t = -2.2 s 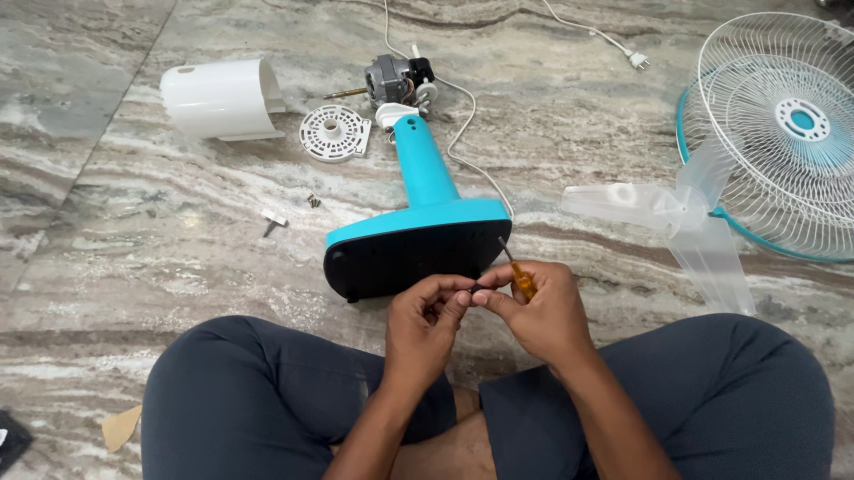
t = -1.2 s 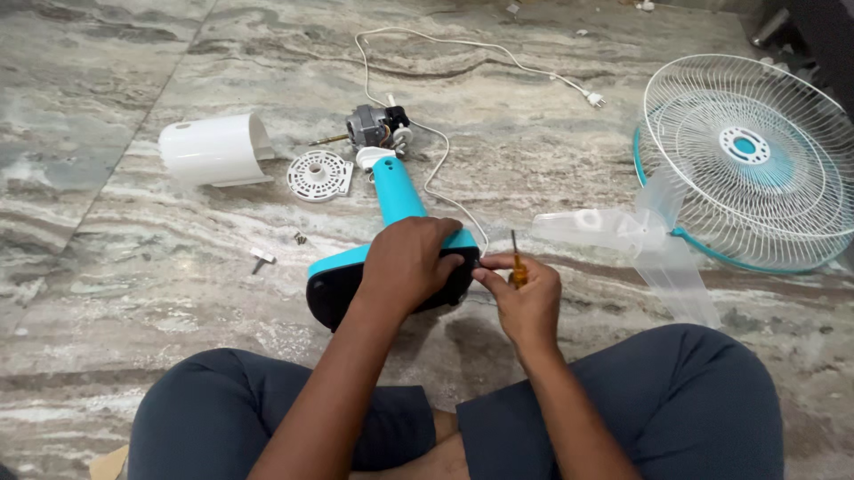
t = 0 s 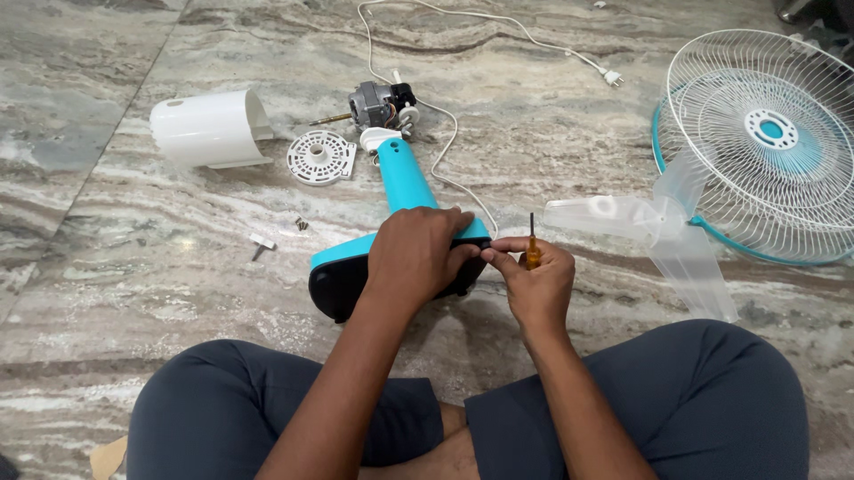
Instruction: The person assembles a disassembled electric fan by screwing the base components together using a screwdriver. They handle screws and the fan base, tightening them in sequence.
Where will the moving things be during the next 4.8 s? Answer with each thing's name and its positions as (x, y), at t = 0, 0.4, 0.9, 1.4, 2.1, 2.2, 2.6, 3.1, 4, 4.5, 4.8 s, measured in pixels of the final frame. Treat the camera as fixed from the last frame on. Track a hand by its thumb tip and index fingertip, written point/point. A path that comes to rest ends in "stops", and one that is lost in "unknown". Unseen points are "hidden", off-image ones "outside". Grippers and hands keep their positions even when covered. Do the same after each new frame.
yellow-handled screwdriver: (532, 247) (529, 242) (524, 245) (537, 242) (537, 241) (537, 240) (530, 240) (512, 290) stops
right hand: (488, 250)/(494, 245) (480, 250)/(493, 247) (479, 253)/(489, 251) (484, 249)/(496, 247) (487, 247)/(490, 249) (489, 247)/(490, 249) (497, 251)/(499, 246) (513, 303)/(525, 289) (514, 303)/(523, 289) (507, 296)/(512, 288) (501, 299)/(513, 275)

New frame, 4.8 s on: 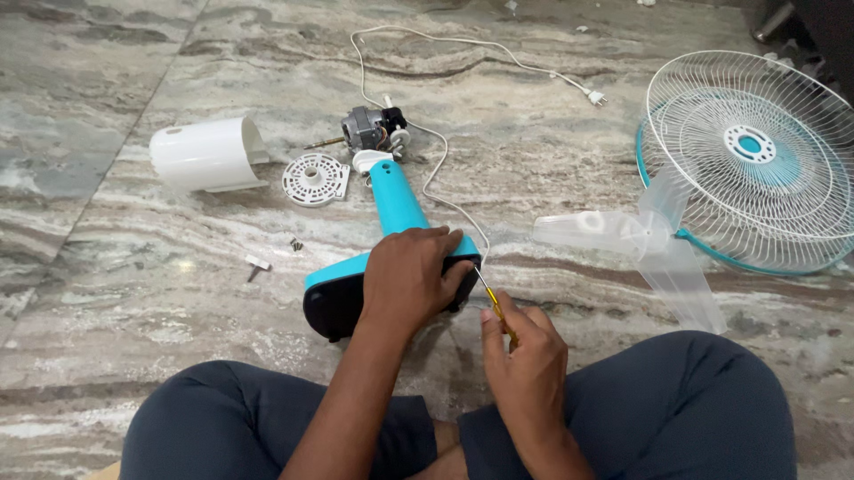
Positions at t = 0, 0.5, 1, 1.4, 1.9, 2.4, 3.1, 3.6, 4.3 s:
right hand: (487, 313)/(499, 290) (486, 304)/(487, 308) (490, 308)/(492, 303) (486, 309)/(498, 294) (493, 305)/(485, 299) (484, 310)/(496, 297) (490, 313)/(497, 293) (479, 308)/(488, 293) (477, 301)/(486, 301)

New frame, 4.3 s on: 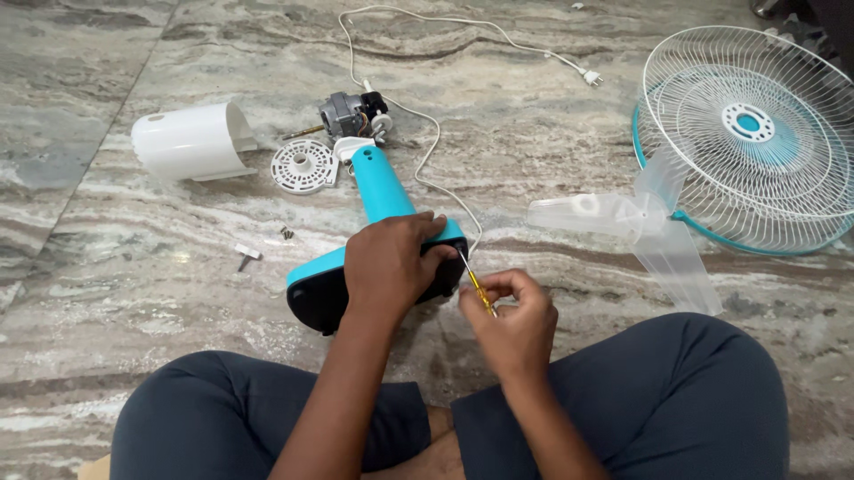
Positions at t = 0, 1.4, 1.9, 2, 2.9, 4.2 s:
right hand: (470, 289)/(480, 289) (479, 289)/(490, 276) (479, 287)/(479, 291) (487, 286)/(485, 297) (469, 283)/(462, 284) (484, 290)/(466, 289)

